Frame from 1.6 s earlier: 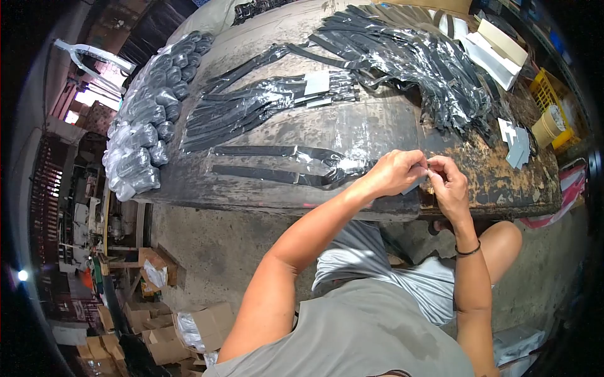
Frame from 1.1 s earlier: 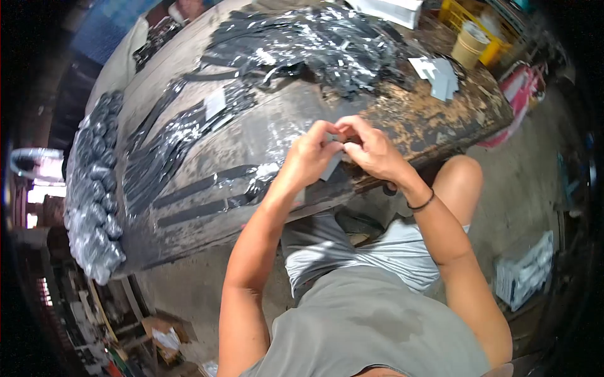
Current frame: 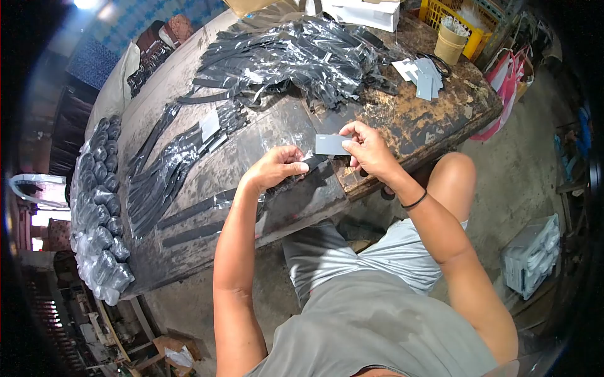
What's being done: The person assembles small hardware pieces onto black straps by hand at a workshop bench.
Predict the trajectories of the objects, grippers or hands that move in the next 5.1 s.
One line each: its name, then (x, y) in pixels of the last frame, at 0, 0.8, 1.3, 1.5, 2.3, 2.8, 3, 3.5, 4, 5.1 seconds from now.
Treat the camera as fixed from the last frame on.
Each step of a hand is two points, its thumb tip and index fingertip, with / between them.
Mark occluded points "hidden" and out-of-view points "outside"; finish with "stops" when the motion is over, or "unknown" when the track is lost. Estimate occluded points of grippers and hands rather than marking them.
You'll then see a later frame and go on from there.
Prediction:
grey card tag: (331, 144) (323, 161) (318, 160) (316, 161) (315, 172) (316, 164) stops
left hand: (308, 169)/(303, 166) (312, 172)/(305, 170) (311, 166)/(307, 166) (310, 167)/(305, 167) (321, 164)/(316, 165) (318, 161)/(312, 164) (321, 161)/(313, 164) (322, 159)/(316, 156) stops
right hand: (345, 144)/(342, 137) (334, 154)/(328, 150) (338, 150)/(337, 145) (334, 155)/(329, 151) (328, 160)/(322, 153) (346, 144)/(350, 133) (347, 141)/(352, 135) (339, 146)/(339, 140) (335, 151)/(335, 146) (343, 149)/(347, 141)

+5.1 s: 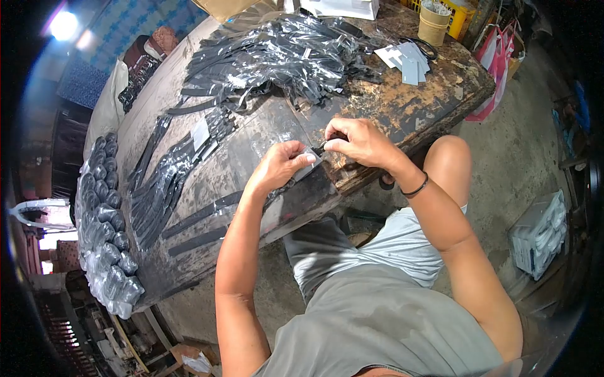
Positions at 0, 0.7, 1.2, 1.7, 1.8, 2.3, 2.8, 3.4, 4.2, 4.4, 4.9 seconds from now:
black Y-shaped strap in clear plastic sleeve: (237, 200) (237, 199) (239, 198) (239, 199) (238, 199) (240, 204) (238, 200) (252, 191) (267, 179) (264, 182) (285, 168)
grey card tag: (309, 163) (309, 159) (310, 154) (310, 153) (309, 153) (306, 171) (308, 148) (314, 137) (322, 130) (325, 126) (376, 92)
left hand: (314, 158)/(306, 157) (313, 164)/(306, 166) (317, 157)/(309, 154) (323, 158)/(315, 151) (323, 160)/(314, 155) (333, 153)/(326, 147) (320, 155)/(307, 146) (324, 144)/(308, 123) (286, 190)/(266, 147) (272, 208)/(244, 160) (228, 246)/(215, 234)
right hand: (329, 144)/(332, 136) (330, 144)/(333, 136) (330, 144)/(333, 134) (330, 140)/(333, 133) (332, 138)/(333, 131) (329, 138)/(330, 128) (323, 132)/(330, 126) (333, 115)/(332, 126) (360, 91)/(356, 102) (362, 91)/(358, 97) (408, 65)/(403, 66)

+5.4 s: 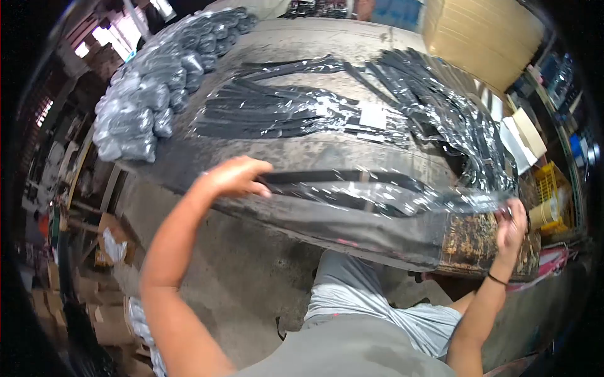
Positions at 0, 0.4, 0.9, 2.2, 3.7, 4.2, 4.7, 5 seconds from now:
black Y-shaped strap in clear plastic sleeve: (396, 196) (303, 141) (305, 129) (296, 130) stops
grey card tag: (483, 203) (367, 143) (361, 135) (362, 129) stops
black Y-shaped strap in clear plastic sleeve: hidden hidden hidden hidden hidden (558, 294) (541, 244) (420, 207)
left hand: (268, 198)/(266, 175) (238, 142)/(215, 109) (263, 132)/(238, 109) (308, 194)/(288, 157) (440, 220)/(422, 128) (457, 345)/(502, 321) (421, 321)/(436, 302) (300, 209)/(307, 180)
right hand: (514, 204)/(512, 200) (403, 143)/(402, 146) (369, 145)/(374, 132) (524, 161)/(522, 158) unknown

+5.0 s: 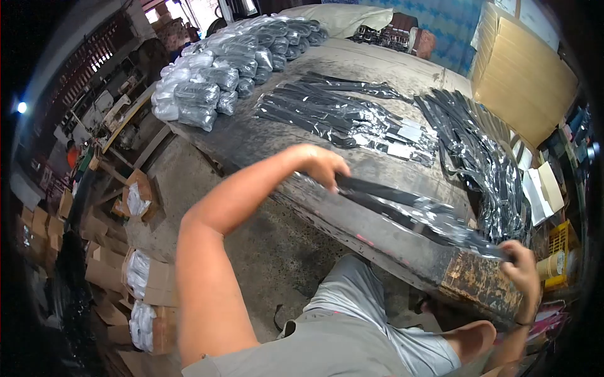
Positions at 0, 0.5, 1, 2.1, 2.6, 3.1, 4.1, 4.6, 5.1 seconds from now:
black Y-shaped strap in clear plastic sleeve: (434, 217) (420, 212) (420, 212) (420, 212) (392, 204) (394, 206) (395, 207) (396, 204) (406, 211)
grey card tag: hidden hidden (517, 276) (441, 285) hidden hidden hidden hidden hidden
left hand: (334, 195)/(345, 176) (382, 233)/(399, 218) (406, 254)/(411, 245) (456, 263)/(457, 265) (461, 230)/(457, 236) (457, 264)/(469, 242) (440, 243)/(437, 229) (452, 239)/(443, 230) (459, 257)/(446, 251)
right hand: (506, 266)/(504, 251) (482, 262)/(491, 250) (517, 272)/(525, 273) (438, 292)/(448, 289) (463, 260)/(467, 254) (464, 262)/(469, 256) (475, 247)/(473, 240) (484, 248)/(477, 243) (486, 249)/(477, 242)

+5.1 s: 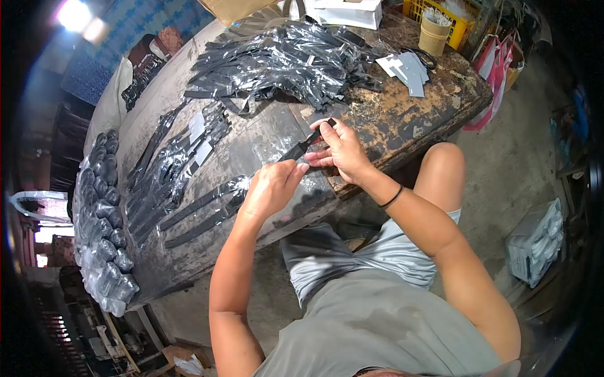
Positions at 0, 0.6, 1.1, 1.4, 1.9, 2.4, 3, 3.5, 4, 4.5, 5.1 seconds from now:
black Y-shaped strap in clear plastic sleeve: (238, 193) (240, 194) (239, 193) (234, 195) (235, 195) (235, 195) (239, 195) (224, 194) (220, 198) stops
grey card tag: hidden hidden hidden (297, 169) (304, 171) (306, 175) (305, 174) (315, 138) (312, 144) (308, 155) (305, 154)
left hand: (304, 168)/(289, 180) (310, 153)/(297, 146) (314, 150)/(304, 143) (304, 155)/(302, 149) (304, 156)/(306, 150) (310, 158)/(306, 153) (310, 154)/(304, 146) (304, 160)/(297, 157) (291, 172)/(288, 171) (290, 171)/(289, 171) (288, 153)/(292, 164)
right hand: (324, 123)/(314, 128) (319, 127)/(310, 133) (329, 155)/(324, 150) (325, 146)/(318, 145) (319, 150)/(314, 147) (320, 154)/(315, 148) (320, 161)/(305, 137) (329, 141)/(328, 128) (326, 145)/(325, 135) (324, 151)/(320, 143) (322, 150)/(319, 143)

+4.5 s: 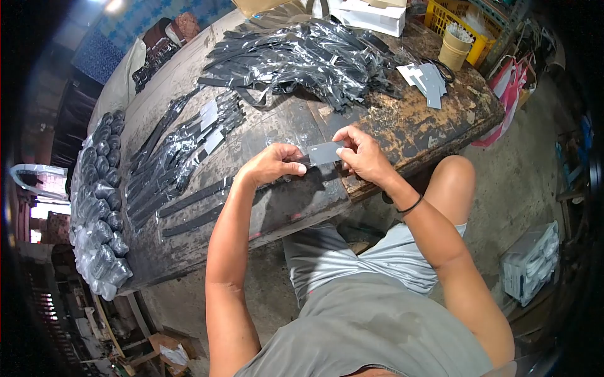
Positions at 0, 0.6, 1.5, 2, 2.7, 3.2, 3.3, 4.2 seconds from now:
black Y-shaped strap in clear plastic sleeve: (228, 188) (228, 189) (234, 186) (235, 187) (238, 188) (239, 185) (240, 184) (245, 184)
grey card tag: (325, 154) (322, 153) (316, 158) (313, 164) (314, 169) (323, 161) (324, 162) (329, 161)
left hand: (305, 169)/(303, 168) (306, 150)/(307, 162) (316, 156)/(309, 160) (317, 165)/(311, 160) (323, 162)/(320, 160) (325, 163)/(318, 160) stops
right hand: (341, 152)/(338, 143) (340, 150)/(337, 144) (333, 155)/(336, 154) (333, 156)/(332, 152) (328, 158)/(329, 156) (340, 155)/(357, 146) (339, 153)/(353, 145) (345, 151)/(354, 142)

